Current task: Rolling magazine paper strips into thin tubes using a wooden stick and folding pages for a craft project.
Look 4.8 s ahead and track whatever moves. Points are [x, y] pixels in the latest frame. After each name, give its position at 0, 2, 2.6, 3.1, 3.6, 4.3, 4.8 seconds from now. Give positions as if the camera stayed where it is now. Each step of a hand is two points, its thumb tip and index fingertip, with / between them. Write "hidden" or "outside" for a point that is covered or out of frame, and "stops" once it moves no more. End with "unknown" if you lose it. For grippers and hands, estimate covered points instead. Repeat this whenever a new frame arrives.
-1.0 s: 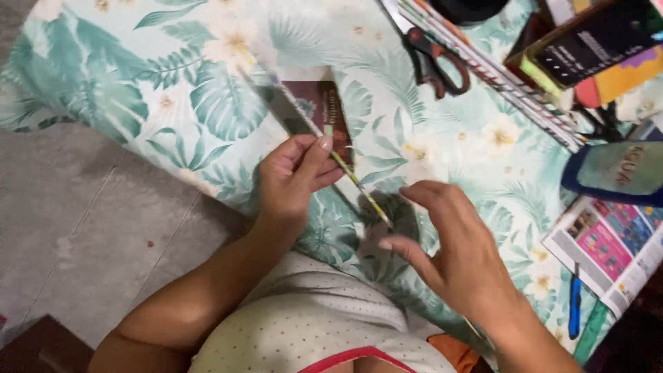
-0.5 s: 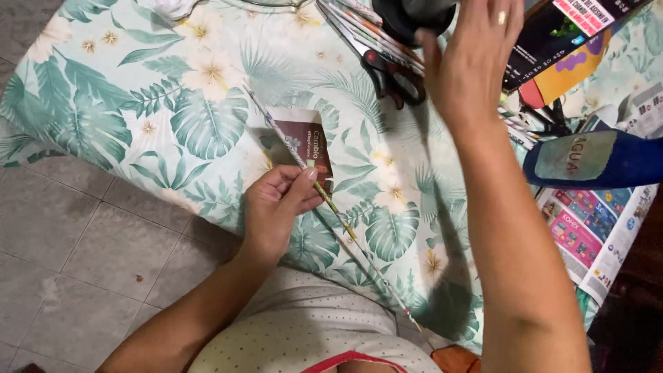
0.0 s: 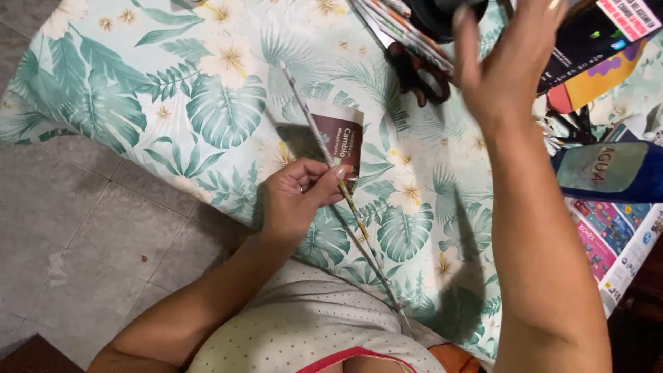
rolled magazine paper tube on a wooden stick: [345, 194] [292, 204] [277, 177] [288, 186] [321, 204] [316, 173] [317, 184]
crumpled white tissue: hidden hidden [288, 29] [292, 56] [335, 50] [322, 61] [322, 61]
left hand: [341, 173]/[339, 177] [284, 187]/[285, 192] [283, 184]/[278, 195] [294, 191]/[289, 198] [307, 182]/[302, 187] [278, 138]/[272, 143] [289, 156]/[288, 158]

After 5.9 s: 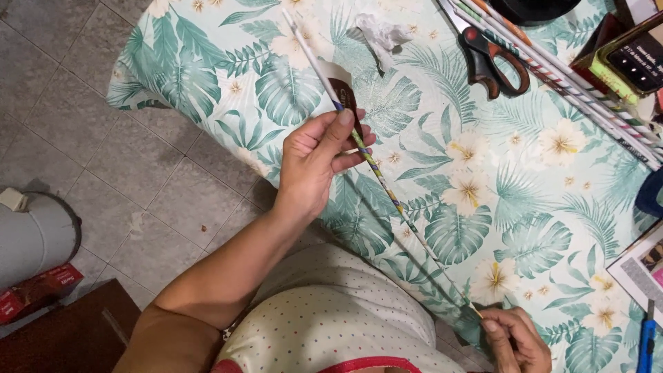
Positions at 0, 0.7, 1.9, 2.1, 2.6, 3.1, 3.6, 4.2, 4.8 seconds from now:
rolled magazine paper tube on a wooden stick: [373, 164] [380, 161] [390, 168] [396, 165] [382, 161] [387, 178] [388, 159] [375, 161] [379, 174]
left hand: [347, 117]/[363, 116] [360, 113]/[355, 107] [361, 106]/[366, 111] [356, 105]/[357, 113] [349, 109]/[354, 110] [359, 128]/[374, 124] [341, 95]/[339, 108] [334, 98]/[341, 112] [359, 126]/[369, 122]
right hand: [487, 320]/[481, 315] [480, 327]/[474, 325] [485, 339]/[480, 331] [510, 319]/[518, 314] [509, 311]/[503, 307] [476, 342]/[470, 350] [522, 307]/[528, 302] [502, 326]/[493, 323] [467, 345]/[460, 353]

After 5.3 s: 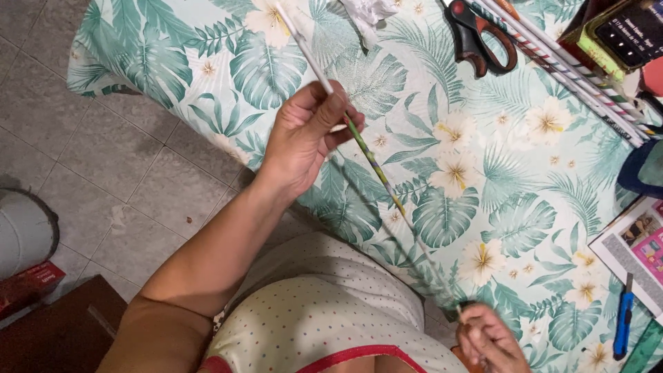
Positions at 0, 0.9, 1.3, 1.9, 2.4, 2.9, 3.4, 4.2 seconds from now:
rolled magazine paper tube on a wooden stick: [369, 155] [375, 170] [366, 165] [365, 155] [364, 154] [378, 149] [378, 147] [384, 148]
left hand: [340, 104]/[342, 99] [329, 108]/[340, 110] [333, 106]/[346, 112] [318, 90]/[330, 97] [317, 107]/[348, 105] [388, 171]/[398, 152] [386, 158]/[386, 153] [389, 171]/[402, 160]
right hand: [470, 327]/[458, 325] [486, 329]/[475, 336] [474, 331]/[460, 323] [499, 310]/[488, 309] [484, 320]/[475, 334] [468, 323]/[466, 342] [470, 322]/[456, 318] [461, 325]/[447, 329]

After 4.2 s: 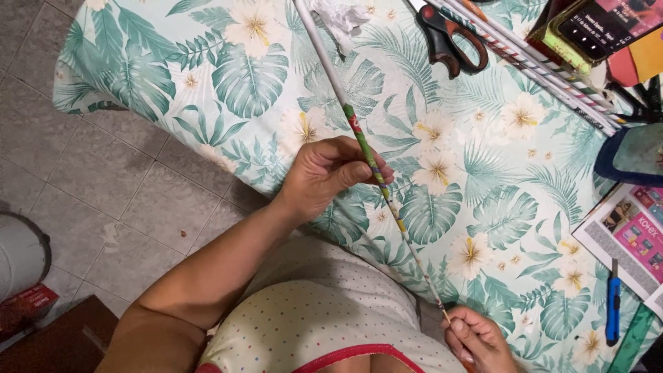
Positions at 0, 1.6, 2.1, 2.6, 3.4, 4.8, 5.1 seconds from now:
rolled magazine paper tube on a wooden stick: [367, 151] [364, 163] [361, 179] [363, 180] [359, 172] [323, 166] [352, 115]
left hand: [368, 173]/[379, 161] [334, 124]/[349, 112] [338, 135]/[353, 134] [312, 96]/[339, 70] [302, 85]/[324, 68] [353, 181]/[358, 177] [364, 113]/[362, 121]
right hand: [455, 322]/[442, 326] [466, 328]/[458, 326] unknown

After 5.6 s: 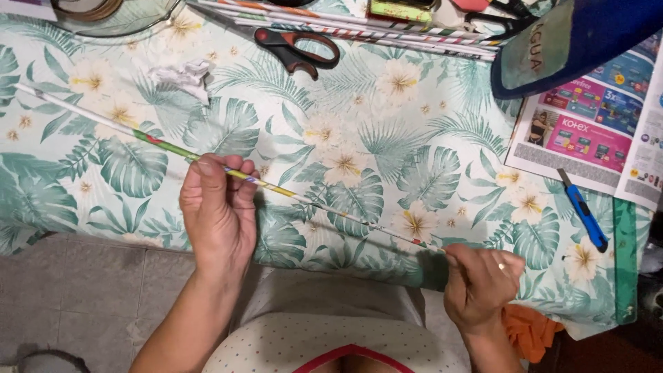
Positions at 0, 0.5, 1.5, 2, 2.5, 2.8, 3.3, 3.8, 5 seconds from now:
rolled magazine paper tube on a wooden stick: [228, 170] [211, 197] [268, 179] [270, 174] [277, 177] [275, 185] [273, 191] [246, 183] [209, 197]
left hand: [206, 161]/[223, 165] [215, 205]/[228, 195] [242, 181]/[252, 173] [233, 184]/[242, 148] [199, 176]/[222, 144] [214, 177]/[230, 151] [206, 185]/[222, 177] [174, 169]/[197, 178] [153, 183]/[176, 160]
right hand: [455, 253]/[446, 249] [427, 295]/[425, 308] [452, 259]/[444, 269] [451, 272]/[439, 272] [460, 267]/[456, 259] [458, 266]/[460, 257] [463, 271]/[454, 270] [422, 291]/[414, 299] [426, 306]/[424, 319]

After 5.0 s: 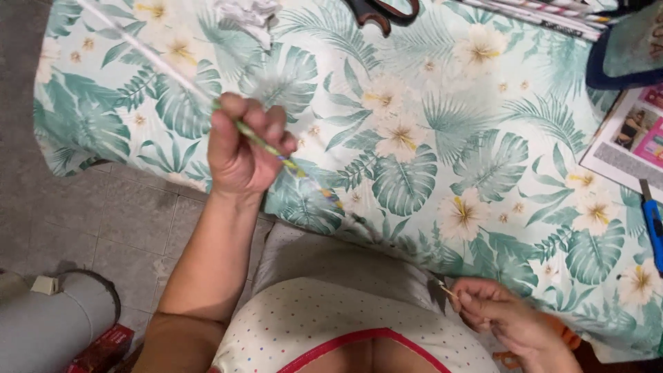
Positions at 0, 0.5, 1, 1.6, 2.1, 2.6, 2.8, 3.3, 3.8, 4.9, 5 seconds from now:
rolled magazine paper tube on a wooden stick: [264, 145] [324, 106] [305, 111] [287, 123] [280, 114] [275, 107] [275, 108] [274, 112] [273, 114] [283, 121] [289, 131]
left hand: [218, 118]/[244, 97] [342, 142]/[355, 110] [288, 107]/[288, 88] [265, 110]/[282, 106] [266, 108]/[277, 100] [277, 121]/[291, 124] [275, 123]/[289, 127] [266, 125]/[287, 126] [261, 125]/[282, 124] [267, 117]/[290, 111] [260, 111]/[275, 106]
right hand: [461, 298]/[457, 309] [447, 266]/[438, 275] [470, 246]/[459, 242] outside outside [296, 187]/[280, 112] [300, 197]/[287, 116] [300, 201]/[289, 116] [308, 209]/[297, 131] [306, 169]/[317, 83] [311, 191]/[330, 105]

